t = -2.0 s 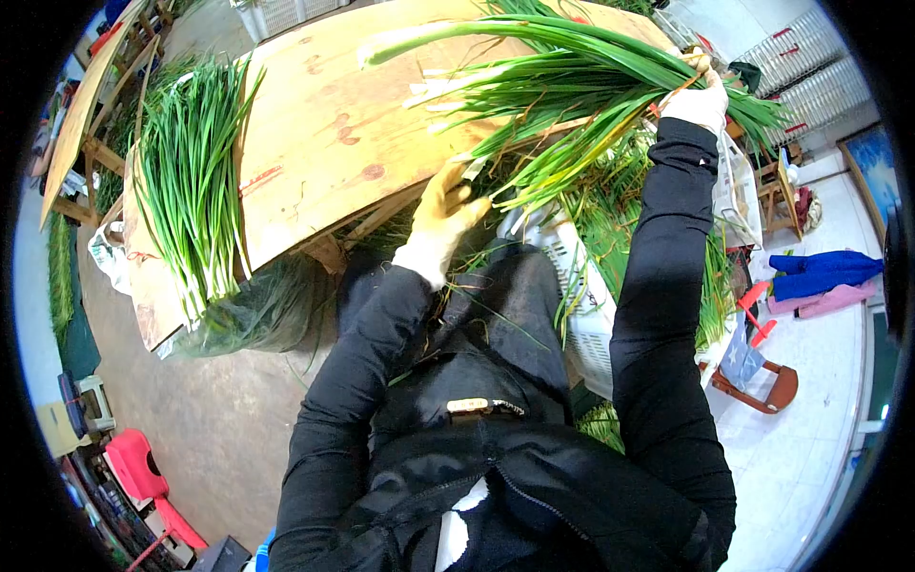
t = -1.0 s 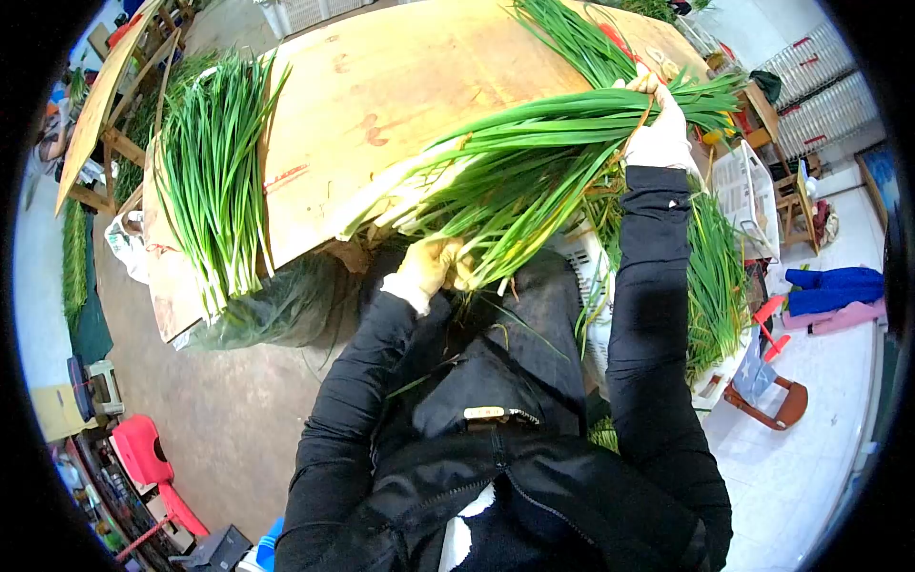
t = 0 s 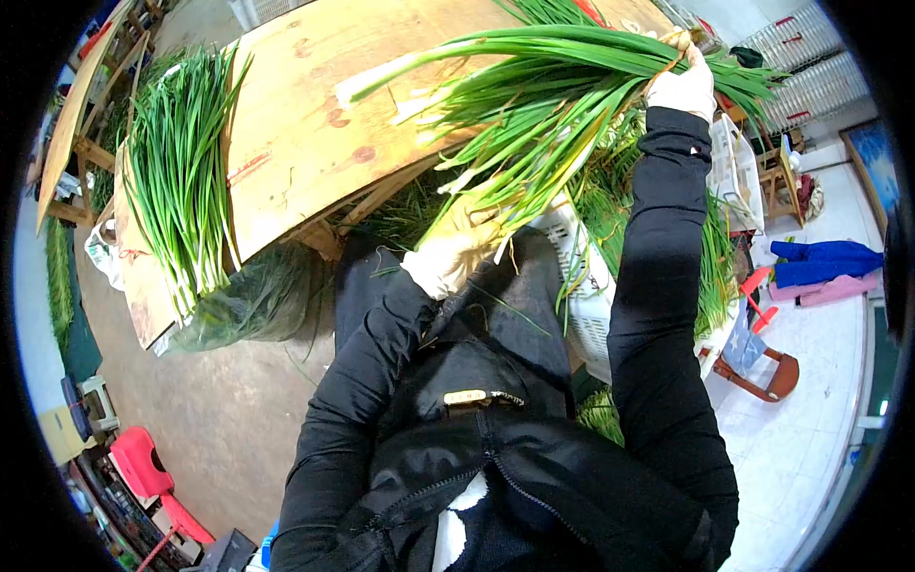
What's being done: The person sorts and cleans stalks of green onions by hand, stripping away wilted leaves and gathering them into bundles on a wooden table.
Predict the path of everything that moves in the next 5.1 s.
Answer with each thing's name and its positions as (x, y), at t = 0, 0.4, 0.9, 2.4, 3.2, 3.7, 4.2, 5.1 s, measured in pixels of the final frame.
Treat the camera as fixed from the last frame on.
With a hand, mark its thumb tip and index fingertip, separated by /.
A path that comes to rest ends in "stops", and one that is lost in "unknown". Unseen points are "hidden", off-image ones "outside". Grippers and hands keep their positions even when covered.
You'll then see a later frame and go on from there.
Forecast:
large bunch of untrimmed green onions: (572, 100) (578, 109) (619, 137) (655, 225) (402, 63) (440, 56) stops
bundle of cleaned green onions: hidden hidden hidden hidden hidden hidden (437, 124) (432, 154)
left hand: (499, 230)/(507, 180) (498, 235)/(509, 229) (458, 255)/(463, 261) (545, 292)/(578, 200) (399, 211)/(389, 188) (430, 244)/(424, 218) (404, 184)/(425, 183) (428, 179)/(456, 178)
right hand: (684, 43)/(676, 34) (697, 54)/(690, 45) (729, 71)/(709, 37) (808, 213)/(812, 210) (430, 159)/(416, 95) (469, 187)/(484, 175) (462, 161)/(453, 180) (465, 215)/(437, 234)

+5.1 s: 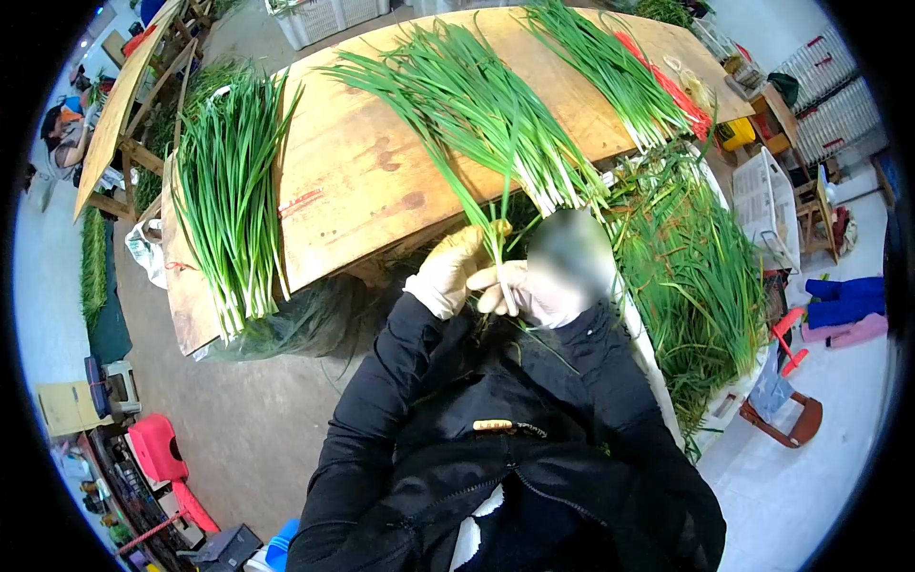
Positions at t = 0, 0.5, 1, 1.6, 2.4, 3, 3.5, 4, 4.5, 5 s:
bundle of cleaned green onions: (479, 207) (453, 205) (405, 182) (396, 182) (405, 203) (418, 199) (392, 190) (376, 185) (397, 192) (384, 173)
left hand: (475, 233)/(501, 230) (460, 256)/(482, 244) (424, 216)/(436, 209) (429, 232)/(448, 224) (447, 254)/(460, 247) (455, 262)/(462, 260) (441, 240)/(455, 230) (423, 229)/(443, 231) (447, 244)/(457, 234) (433, 227)/(434, 210)
right hand: (507, 270)/(480, 285) (469, 288)/(479, 295) (521, 328)/(541, 328) (592, 128)/(593, 107) (436, 174)/(431, 148) unknown

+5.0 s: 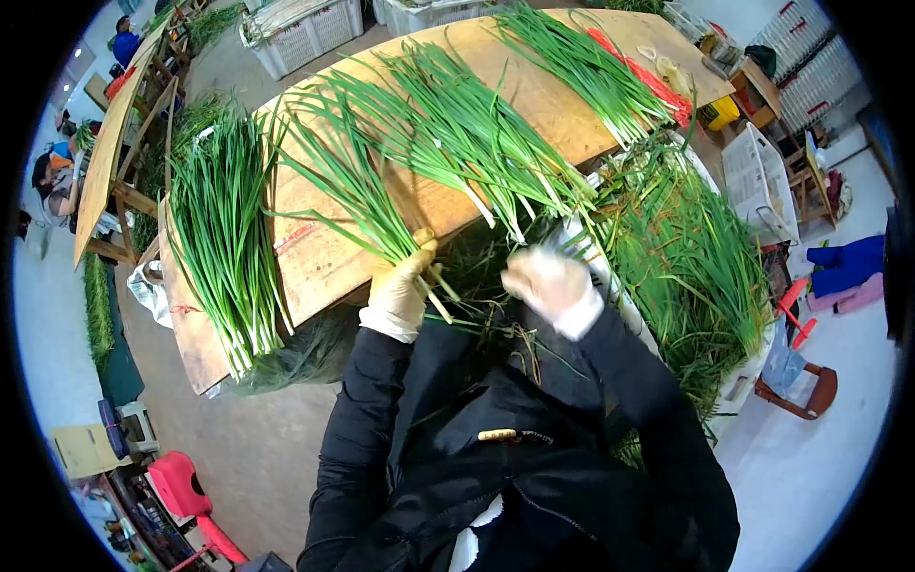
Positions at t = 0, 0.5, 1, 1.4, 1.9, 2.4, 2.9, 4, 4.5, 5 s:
bundle of cleaned green onions: (369, 203) (354, 207) (398, 207) (358, 194) (374, 194) (418, 199) (369, 202) (363, 202) (409, 204) (387, 204)
left hand: (422, 251)/(422, 234) (397, 239)/(416, 232) (448, 255)/(451, 248) (396, 224)/(409, 218) (407, 242)/(436, 234) (478, 263)/(483, 247) (431, 241)/(440, 232) (422, 247)/(429, 234) (454, 272)/(465, 263) (419, 264)/(442, 258)
right hand: (505, 289)/(522, 275) (500, 247)/(488, 263) (468, 288)/(484, 290) (530, 345)/(540, 340) (577, 172)/(567, 177) (483, 289)/(487, 298) (534, 252)/(545, 249) (506, 266)/(502, 266) (473, 243)/(470, 240) (567, 308)/(568, 295)

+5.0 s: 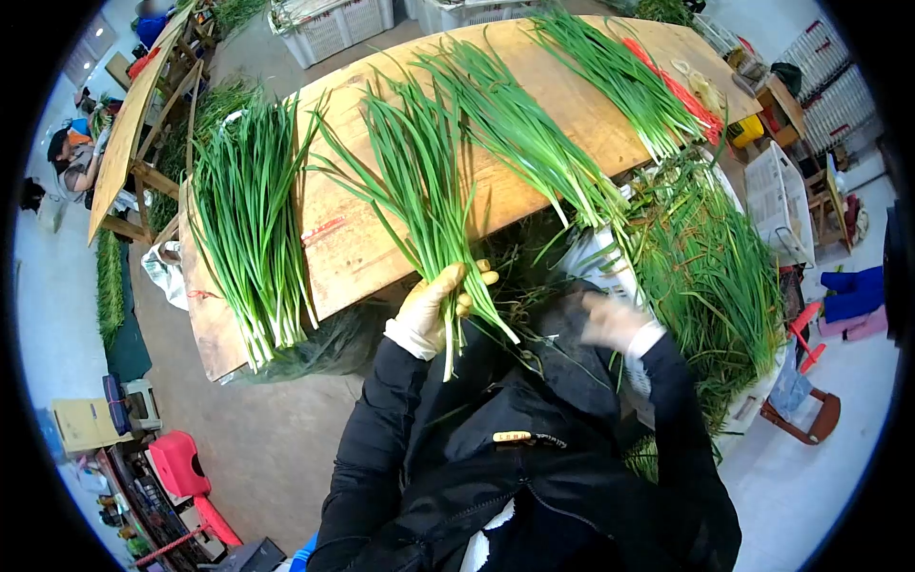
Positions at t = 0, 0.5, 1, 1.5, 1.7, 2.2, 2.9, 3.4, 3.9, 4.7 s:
large bunch of untrimmed green onions: (529, 134) (529, 134) (529, 134) (529, 134) (532, 115) (553, 137) stops
bundle of cleaned green onions: (426, 203) (431, 203) (398, 199) (393, 187) (361, 142) (395, 168) (440, 196) (478, 232) (379, 27) (272, 117)
left hand: (456, 267)/(478, 262) (493, 271)/(497, 251) (469, 242)/(468, 230) (433, 234)/(452, 248) (397, 173)/(411, 183) (433, 220)/(466, 213) (501, 252)/(501, 247) (535, 331)/(542, 328) (444, 121)/(406, 71) (358, 109)/(365, 94)
right hand: (593, 318)/(595, 305) (534, 293)/(521, 305) (555, 326)/(568, 334) (554, 206)/(564, 203) (591, 169)/(575, 180) (621, 210)/(590, 213) (540, 330)/(540, 335) (525, 301)/(498, 286) (374, 46)/(380, 12) (405, 199)/(401, 163)

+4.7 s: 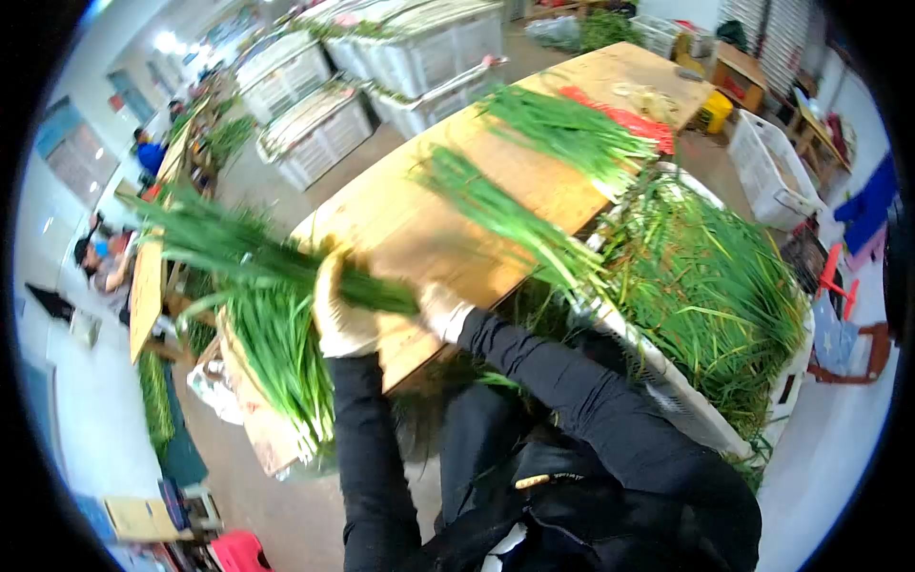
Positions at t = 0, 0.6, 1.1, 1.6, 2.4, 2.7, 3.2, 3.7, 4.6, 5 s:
large bunch of untrimmed green onions: (512, 222) (512, 222) (490, 225) (510, 181) (450, 248) stops
bundle of cleaned green onions: (279, 260) (557, 130) (559, 138) stops
handful of thin green onion leaves: hidden hidden hidden (451, 285) (461, 320) (458, 323) (459, 334) (435, 341) (460, 344) (449, 361)
thick green onion stalks: hidden hidden hidden (441, 242) (450, 265) stops
left hand: (329, 261)/(334, 245) (271, 257)/(283, 240) (525, 296)/(527, 292) (476, 313)/(486, 302) (473, 336)/(476, 338) (469, 347)/(471, 349) (467, 352)/(476, 348) (465, 344)/(481, 335) (494, 360)/(508, 349) (472, 354)/(492, 347)
right hand: (394, 311)/(385, 282) (597, 157)/(590, 119) (527, 288)/(528, 256) (529, 203)/(521, 171) (531, 335)/(534, 347) (552, 441)/(557, 442) (496, 370)/(498, 375) (500, 368)/(506, 358) (514, 367)/(514, 366) (523, 367)/(522, 364)

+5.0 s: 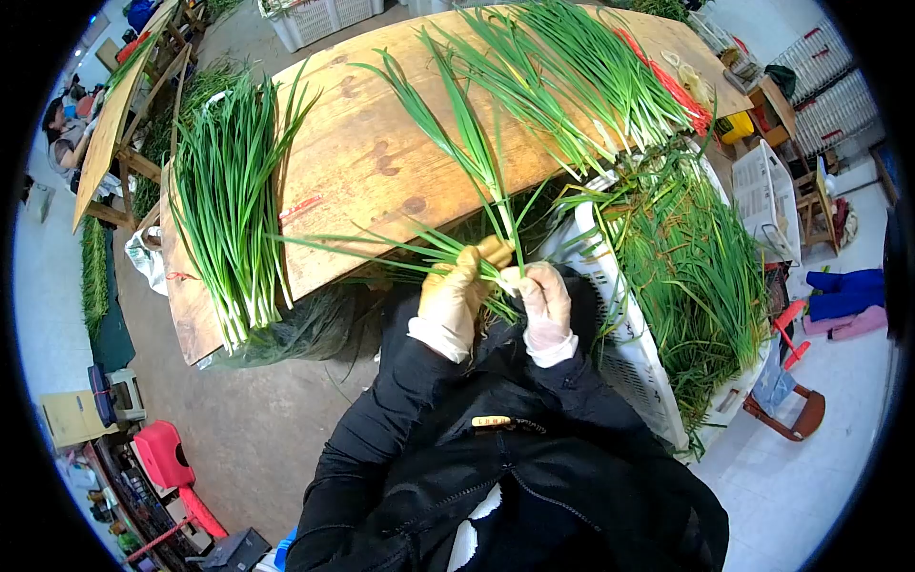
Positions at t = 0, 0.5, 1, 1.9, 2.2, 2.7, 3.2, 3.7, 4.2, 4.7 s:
handful of thin green onion leaves: (436, 253) (438, 235) (446, 254) (451, 274) (424, 276) (370, 233) hidden hidden hidden hidden
thick green onion stalks: (473, 147) (473, 147) (473, 147) (473, 147) (473, 147) (490, 145) (444, 186) (430, 201) (396, 198) (365, 186)
slender green onion stalk: hidden hidden hidden hidden hidden hidden (514, 150) (514, 150) (514, 150) (523, 174)
left hand: (470, 250)/(492, 249) (460, 245)/(486, 233) (475, 277)/(488, 256) (498, 343)/(477, 288) (493, 304)/(497, 272) (408, 236)/(425, 235) (465, 219)/(476, 211) (451, 222)/(466, 214) (437, 223)/(472, 227) (418, 212)/(435, 208)
right hand: (523, 282)/(520, 279) (534, 273)/(532, 261) (525, 295)/(520, 301) (542, 300)/(518, 308) (502, 333)/(513, 323) (533, 227)/(521, 248) (508, 286)/(501, 288) (591, 211)/(587, 206) (564, 202)/(580, 217) (537, 222)/(533, 228)

